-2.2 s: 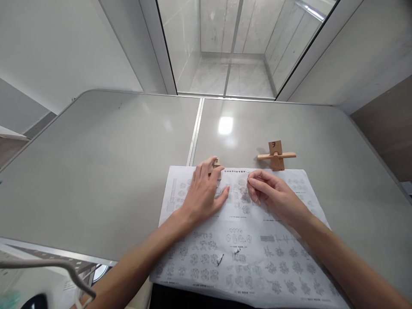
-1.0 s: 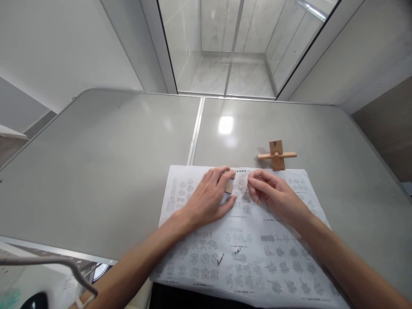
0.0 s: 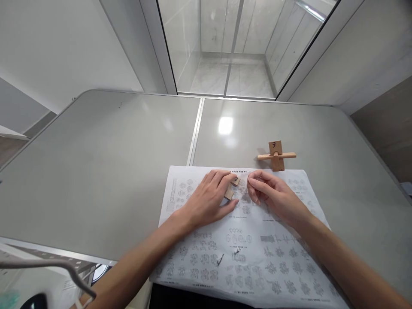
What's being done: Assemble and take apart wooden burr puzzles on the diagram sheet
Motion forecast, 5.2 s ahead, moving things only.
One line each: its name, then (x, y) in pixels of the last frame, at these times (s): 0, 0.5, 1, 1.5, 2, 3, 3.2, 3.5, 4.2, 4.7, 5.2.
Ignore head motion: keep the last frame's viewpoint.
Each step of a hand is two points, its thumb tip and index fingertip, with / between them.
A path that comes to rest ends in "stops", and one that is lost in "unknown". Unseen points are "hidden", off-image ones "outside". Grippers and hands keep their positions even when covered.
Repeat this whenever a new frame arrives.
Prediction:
light wooden notched bar (3): (232, 188) (232, 188) (232, 188) (232, 188) (232, 188) (231, 190) (230, 193) (235, 184) (248, 173) stops
light wooden notched bar (2): hidden hidden hidden hidden hidden hidden hidden (219, 182) (215, 165) (209, 160) (227, 190)
left hand: (237, 200)/(241, 180) (236, 202)/(240, 178) (233, 200)/(240, 180) (233, 199)/(240, 181) (233, 199)/(239, 182) (234, 200)/(236, 175) (237, 208)/(235, 175) (238, 216)/(232, 171) (215, 164)/(215, 175) (210, 162)/(215, 160) (224, 191)/(223, 168)
right hand: (250, 178)/(250, 187) (250, 179)/(250, 188) (250, 179)/(250, 188) (250, 179)/(250, 188) (249, 178)/(251, 188) (237, 194)/(231, 182) (237, 194)/(231, 183) (241, 190)/(241, 188) (252, 178)/(252, 175) stops

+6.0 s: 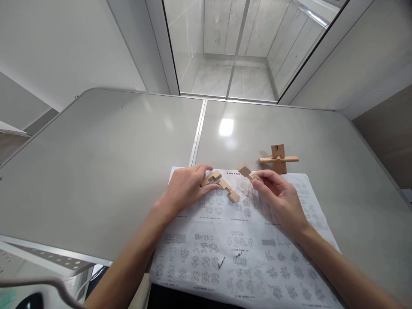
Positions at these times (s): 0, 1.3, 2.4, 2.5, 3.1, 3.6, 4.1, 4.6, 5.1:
light wooden notched bar (3): (250, 175) (248, 193) (242, 195) (240, 195) (242, 194) (221, 168) (221, 167) (228, 173) (236, 181)
light wooden notched bar (2): (229, 191) (229, 191) (229, 191) (229, 191) (229, 191) (229, 191) (233, 185) (249, 186) (248, 194)
light wooden notched bar (1): (213, 177) (231, 188) (235, 203) (234, 205) (241, 203) (222, 174) (222, 173) (230, 181) (237, 188)
left hand: (221, 184)/(211, 174) (246, 202)/(244, 176) (243, 189)/(245, 191) (243, 192)/(244, 192) (259, 234)/(249, 188) (239, 185)/(222, 163) (239, 186)/(222, 163) (245, 198)/(232, 167) (251, 208)/(239, 175)
right hand: (253, 181)/(254, 179) (246, 195)/(249, 191) (246, 201)/(247, 194) (246, 201)/(247, 194) (256, 188)/(249, 185) (239, 194)/(240, 184) (242, 191)/(240, 189) (257, 180)/(259, 200) (251, 187)/(235, 184)

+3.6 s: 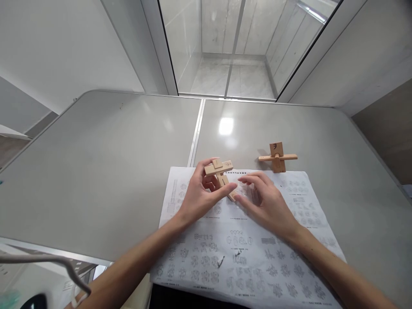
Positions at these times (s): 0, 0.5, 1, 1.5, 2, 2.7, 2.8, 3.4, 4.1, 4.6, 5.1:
light wooden notched bar (3): (219, 167) (219, 167) (226, 173) (234, 180) (237, 184) (247, 202) (245, 197) (240, 194) (226, 178) (202, 162) (194, 157)
light wooden notched bar (2): (227, 189) (232, 184) (247, 185) (246, 193) (248, 197) (246, 210) (245, 206) (243, 202) (231, 179) (207, 161) (197, 161)
light wooden notched bar (1): (220, 173) (220, 173) (227, 181) (235, 187) (237, 191) (243, 206) (242, 202) (240, 200) (227, 180) (202, 162) (194, 156)
left hand: (237, 184)/(221, 163) (237, 185)/(220, 163) (243, 197)/(230, 166) (249, 207)/(237, 174) (249, 211)/(241, 176) (248, 220)/(255, 195) (248, 216)/(253, 190) (250, 222)/(248, 185) (237, 193)/(229, 167) (208, 170)/(203, 150) (205, 164)/(193, 150)
right hand: (237, 194)/(239, 183) (240, 191)/(239, 188) (255, 179)/(257, 199) (249, 186)/(234, 184) (245, 204)/(231, 186) (240, 217)/(229, 202) (243, 215)/(232, 193) (250, 195)/(244, 199) (256, 180)/(253, 190) (281, 162)/(290, 151) (285, 155)/(282, 157)

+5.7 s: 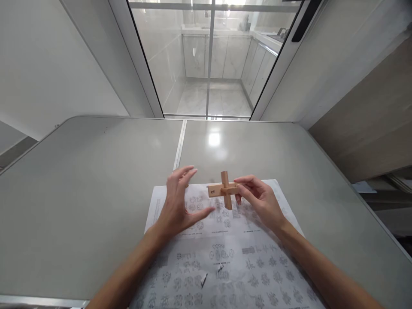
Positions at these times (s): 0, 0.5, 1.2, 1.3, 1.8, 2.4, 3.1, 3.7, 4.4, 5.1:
brown flat notched piece (3): (226, 191) (215, 206) (215, 205) (214, 207) (213, 204) (214, 204) (212, 205) (213, 204) (206, 197) (208, 197)
brown flat slotted piece (2): (224, 190) (213, 205) (211, 203) (211, 204) (214, 206) (213, 202) (212, 207) (212, 209) (207, 200) (210, 207)
brown flat notched piece (1): (229, 191) (218, 208) (217, 204) (216, 202) (210, 208) (211, 203) (209, 210) (224, 208) (221, 197) (222, 194)
left hand: (212, 206)/(199, 171) (222, 229)/(217, 186) (223, 232)/(216, 188) (223, 235)/(215, 189) (220, 216)/(217, 202) (223, 233)/(215, 183) (221, 234)/(213, 186) (222, 218)/(216, 188) (218, 213)/(201, 179) (219, 218)/(208, 182)
right hand: (238, 185)/(235, 186) (224, 202)/(221, 203) (227, 199)/(226, 202) (227, 200)/(225, 203) (225, 211)/(224, 209) (227, 205)/(226, 208) (226, 214)/(225, 212) (220, 230)/(220, 188) (219, 209)/(218, 184) (228, 206)/(223, 208)

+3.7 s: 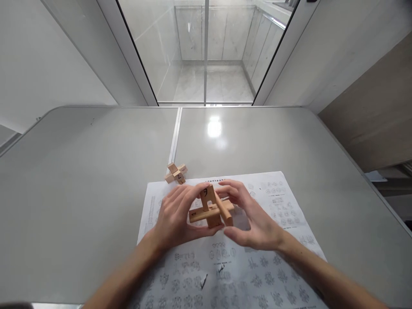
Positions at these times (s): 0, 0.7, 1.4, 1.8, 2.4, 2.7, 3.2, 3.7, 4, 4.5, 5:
brown flat notched piece (3): (210, 206) (202, 197) (205, 197) (205, 192) (210, 202) (208, 202) (204, 184) (206, 190) (208, 191) (203, 193) (196, 196)
brown flat slotted piece (2): (210, 213) (203, 202) (207, 211) (209, 212) (215, 216) (213, 224) (239, 197) (231, 196) (230, 198) (213, 206) (203, 211)
brown flat notched piece (1): (223, 209) (220, 194) (221, 191) (221, 191) (221, 191) (221, 191) (221, 191) (221, 191) (221, 191) (205, 194) hidden
left hand: (222, 219)/(213, 186) (216, 213)/(197, 176) (218, 219)/(205, 179) (217, 213)/(205, 174) (198, 197)/(209, 189) (197, 195)/(207, 188) (204, 195)/(194, 210) (204, 194)/(195, 204) (206, 195)/(200, 194) (221, 213)/(218, 183) (198, 209)/(211, 200)
right hand: (219, 234)/(218, 185) (219, 206)/(216, 179) (228, 206)/(222, 209) (231, 207)/(225, 211) (237, 204)/(232, 212) (239, 209)/(232, 216) (250, 175)/(237, 183) (239, 177)/(234, 185) (236, 181)/(232, 180) (226, 197)/(214, 191) (226, 199)/(216, 194)

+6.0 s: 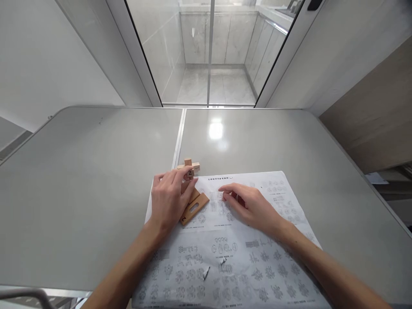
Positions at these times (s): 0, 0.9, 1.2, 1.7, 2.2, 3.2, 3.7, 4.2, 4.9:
light wooden notched bar (3): (189, 167) (221, 187) (220, 192) (219, 196) (216, 202) (216, 206) stops
light wooden notched bar (2): (189, 174) (221, 183) (223, 187) (223, 195) (217, 202) (217, 206) (215, 203) stops
light wooden notched bar (1): (188, 164) (221, 194) (222, 198) (220, 201) (217, 205) (217, 208) (216, 212) stops
left hand: (193, 178)/(192, 172) (218, 207)/(221, 198) (216, 204)/(210, 184) (215, 203)/(211, 192) (228, 224)/(219, 188) (227, 221)/(216, 196) (227, 223)/(216, 206) (226, 221)/(218, 203) (226, 225)/(218, 205)
right hand: (227, 195)/(219, 195) (227, 193)/(226, 197) (228, 195)/(223, 196) (227, 199)/(221, 195) (226, 203)/(220, 199) (227, 206)/(222, 202) (227, 209)/(223, 205) stops

